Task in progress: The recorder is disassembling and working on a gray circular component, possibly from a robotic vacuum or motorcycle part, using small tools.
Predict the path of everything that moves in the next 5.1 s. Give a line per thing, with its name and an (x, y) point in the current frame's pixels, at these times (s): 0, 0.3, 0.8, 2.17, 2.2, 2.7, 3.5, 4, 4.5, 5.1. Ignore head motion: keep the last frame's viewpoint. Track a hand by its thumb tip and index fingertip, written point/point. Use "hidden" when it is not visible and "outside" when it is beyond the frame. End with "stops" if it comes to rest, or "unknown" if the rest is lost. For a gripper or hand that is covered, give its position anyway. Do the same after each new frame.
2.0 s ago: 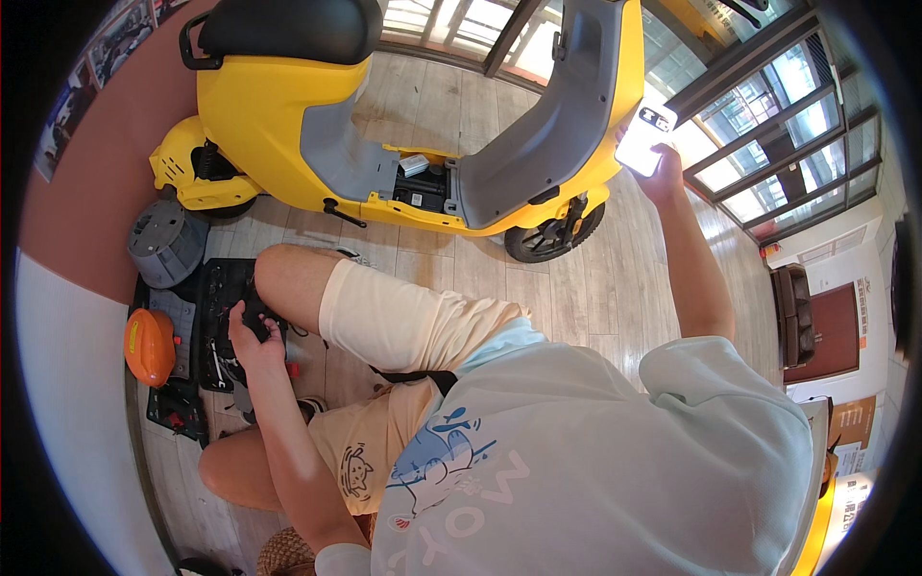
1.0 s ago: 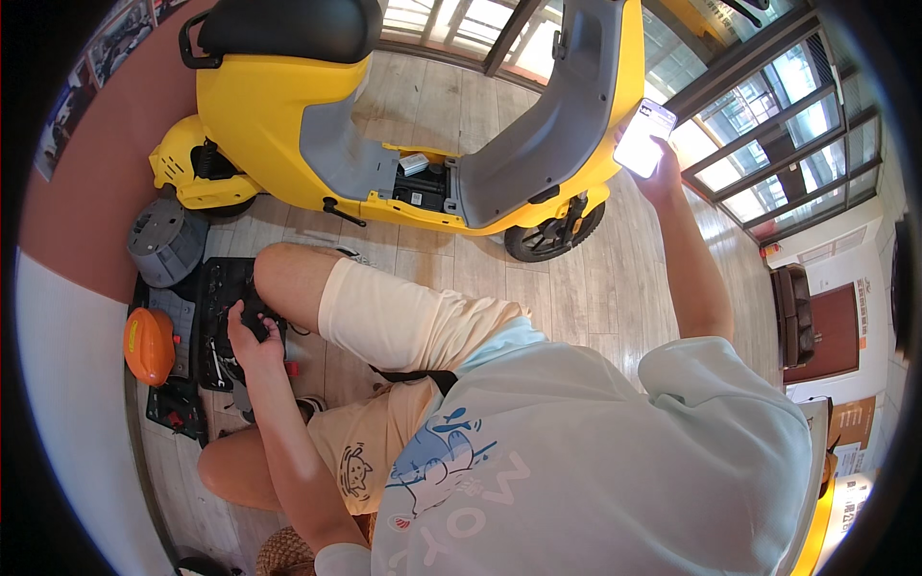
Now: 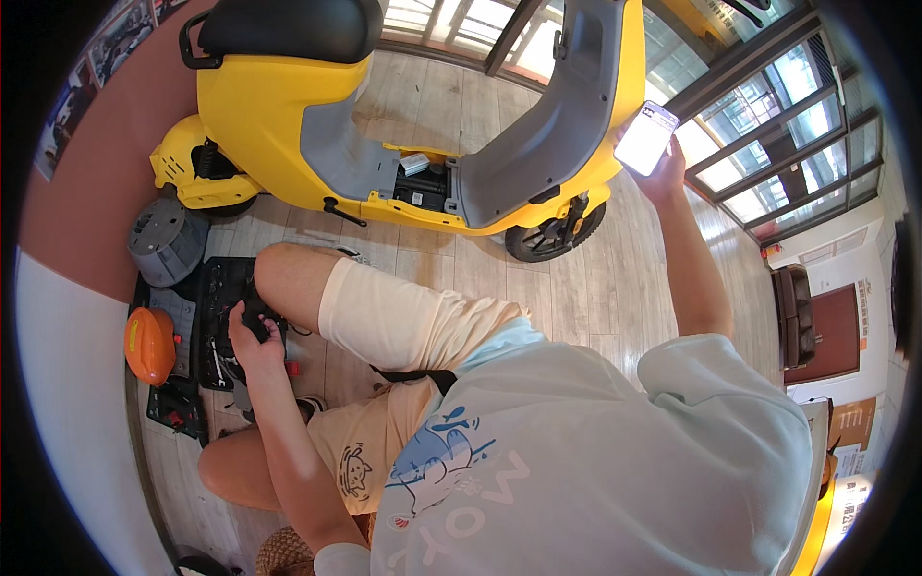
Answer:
black electronic box with wired module: (256, 320) (255, 320) (258, 319) (226, 286) (224, 288) (209, 274) (184, 282) (207, 405) (198, 367) (194, 343)
gray round ribbed plastic bucket: (167, 240) (167, 240) (167, 240) (167, 240) (167, 240) (167, 240) (167, 240) (179, 238) (197, 231) (211, 231)
left hand: (239, 302)/(240, 304) (239, 303)/(239, 305) (236, 306)/(238, 308) (238, 259)/(220, 282) (238, 260)/(218, 283) (226, 257)/(201, 270) (198, 269)/(172, 298) (210, 379)/(206, 407) (212, 358)/(191, 371) (199, 333)/(192, 351)
right hand: (669, 130)/(638, 114) (666, 133)/(637, 116) (667, 135)/(637, 118) (526, 309)/(511, 289) (526, 312)/(510, 292) (534, 302)/(510, 289) (248, 285)/(243, 291) (214, 232)/(213, 244) (197, 234)/(188, 241) (202, 226)/(192, 231)

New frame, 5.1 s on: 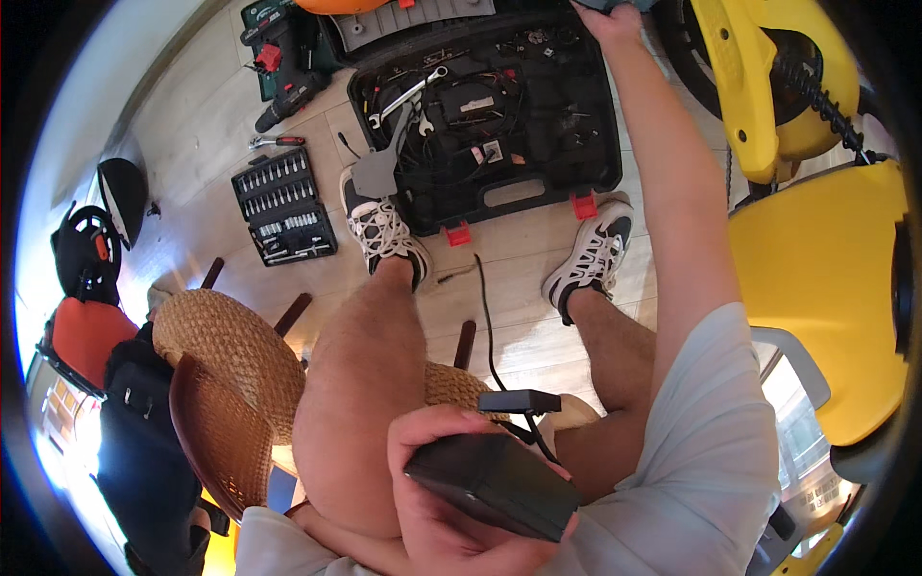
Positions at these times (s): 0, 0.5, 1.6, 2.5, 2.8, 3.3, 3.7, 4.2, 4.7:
black electronic box with wired module: (494, 484) (493, 474) hidden outside outside outside outside outside outside
gray round ribbed plastic bucket: (612, 3) (592, 8) (687, 458) (549, 455) outside stops
left hand: (532, 540)/(452, 401) (560, 505)/(454, 411) unknown
right hand: outside outside (788, 444)/(798, 406) (683, 468)/(692, 446) unknown

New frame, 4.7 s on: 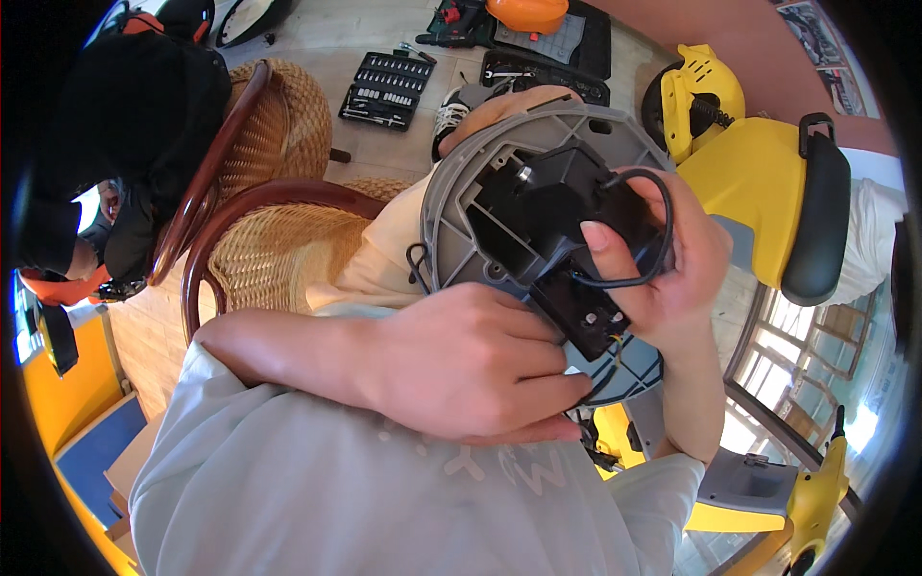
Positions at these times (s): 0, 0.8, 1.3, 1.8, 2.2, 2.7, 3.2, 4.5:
black electronic box with wired module: (576, 204) (520, 215) stops
gray round ribbed plastic bucket: (547, 259) (547, 259) (547, 259) (564, 244) (572, 245) (565, 249) stops
left hand: (560, 426)/(575, 381) (483, 398)/(450, 360) (476, 198)/(476, 115) (500, 191)/(503, 119) (500, 189)/(510, 122) (494, 186)/(505, 115) (501, 254)/(554, 236) (497, 220)/(497, 174)
right hand: (577, 226)/(615, 186) (537, 247)/(557, 199) (541, 253)/(544, 184) (545, 221)/(615, 111) (541, 211)/(608, 106) (591, 228)/(639, 138) (506, 340)/(507, 318) (590, 223)/(570, 192)

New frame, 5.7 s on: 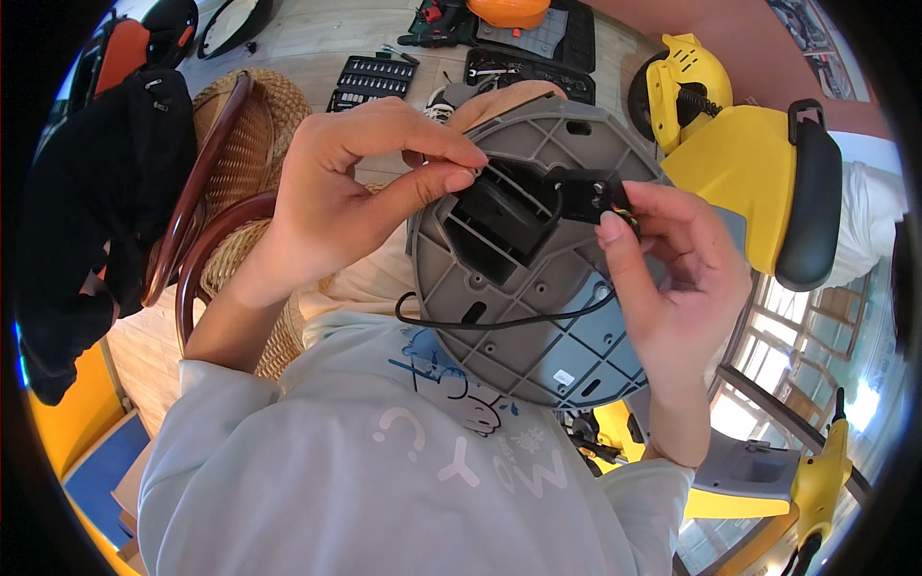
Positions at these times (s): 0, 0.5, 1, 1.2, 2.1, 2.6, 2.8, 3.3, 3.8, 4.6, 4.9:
black electronic box with wired module: (507, 206) (513, 208) (522, 204) (527, 205) (526, 223) (519, 228) (520, 235) (516, 216) (511, 220) (522, 220) (516, 226)
left hand: (460, 182)/(472, 155) (473, 243)/(476, 198) (491, 207)/(485, 197) (486, 211)/(481, 200) (486, 224)/(472, 210) (487, 228)/(486, 208) (475, 215)/(513, 189) (463, 182)/(490, 166) (454, 189)/(479, 179) (490, 218)/(484, 198) (492, 238)/(484, 214)
right hand: (613, 223)/(625, 184) (579, 218)/(592, 191) (565, 204)/(561, 174) (563, 212)/(557, 181) (574, 243)/(586, 192) (559, 240)/(570, 216) (562, 233)/(571, 217) (563, 223)/(576, 210) (550, 217)/(564, 207) (555, 213)/(564, 200) (551, 229)/(567, 205)

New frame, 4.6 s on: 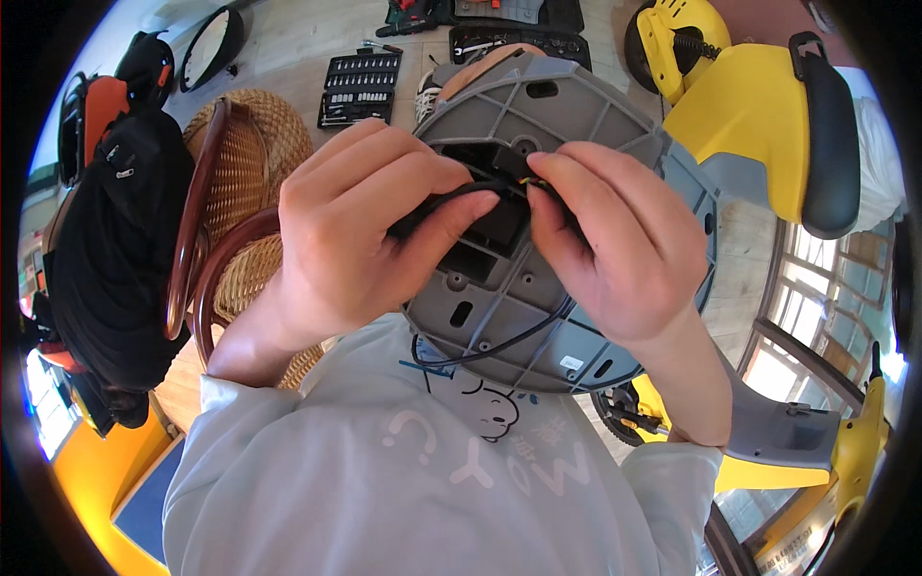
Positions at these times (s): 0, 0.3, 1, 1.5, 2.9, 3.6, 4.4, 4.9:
black electronic box with wired module: (503, 194) (495, 203) (546, 165) (534, 113) (531, 194) (528, 171) (528, 196) (515, 202)
left hand: (468, 199)/(454, 178) (472, 220)/(455, 196) (541, 141)/(509, 203) (522, 153)/(555, 73) (479, 185)/(540, 147) (479, 148)/(536, 115) (538, 129)/(526, 112) (497, 232)/(524, 158)
right hand: (543, 181)/(545, 164) (537, 199)/(546, 170) (543, 240)/(610, 190) (612, 261)/(574, 237) (679, 272)/(709, 243) (650, 154)/(663, 152) (582, 243)/(582, 168) (552, 212)/(581, 193)

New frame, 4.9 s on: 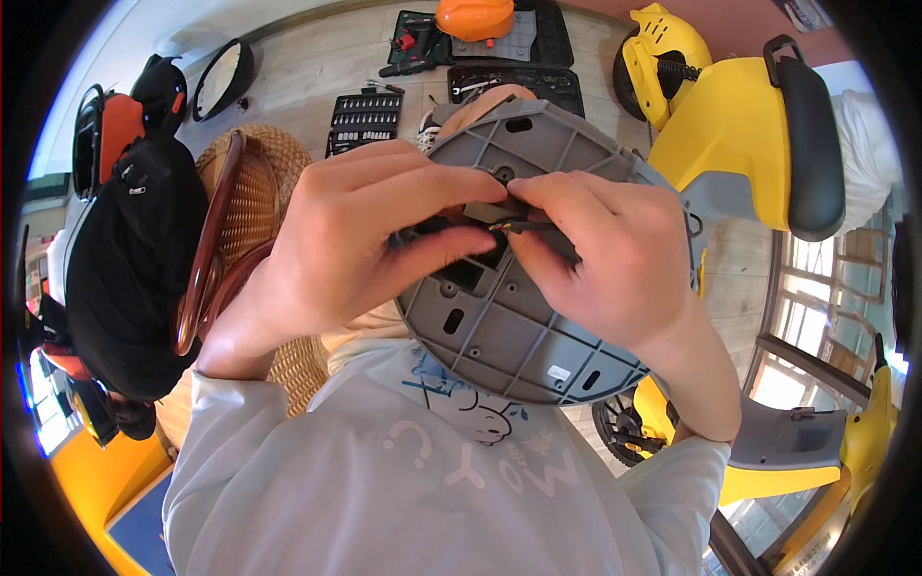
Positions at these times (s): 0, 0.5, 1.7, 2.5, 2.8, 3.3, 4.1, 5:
black electronic box with wired module: (483, 223) (482, 212) (476, 200) (470, 206) (470, 209) (476, 207) (465, 201) (467, 201)
left hand: (468, 250)/(485, 184) (457, 219)/(481, 165) (441, 189)/(493, 92) (425, 207)/(425, 190) (422, 209)/(426, 196) (426, 208)/(437, 195) (456, 130)/(470, 112) (451, 127)/(465, 113)
right hand: (518, 231)/(540, 211) (516, 195)/(520, 174) (539, 178)/(534, 174) (534, 171)/(529, 165) (532, 168)/(528, 161) (537, 162)/(531, 159) (583, 74)/(573, 91) (584, 70)/(571, 85)

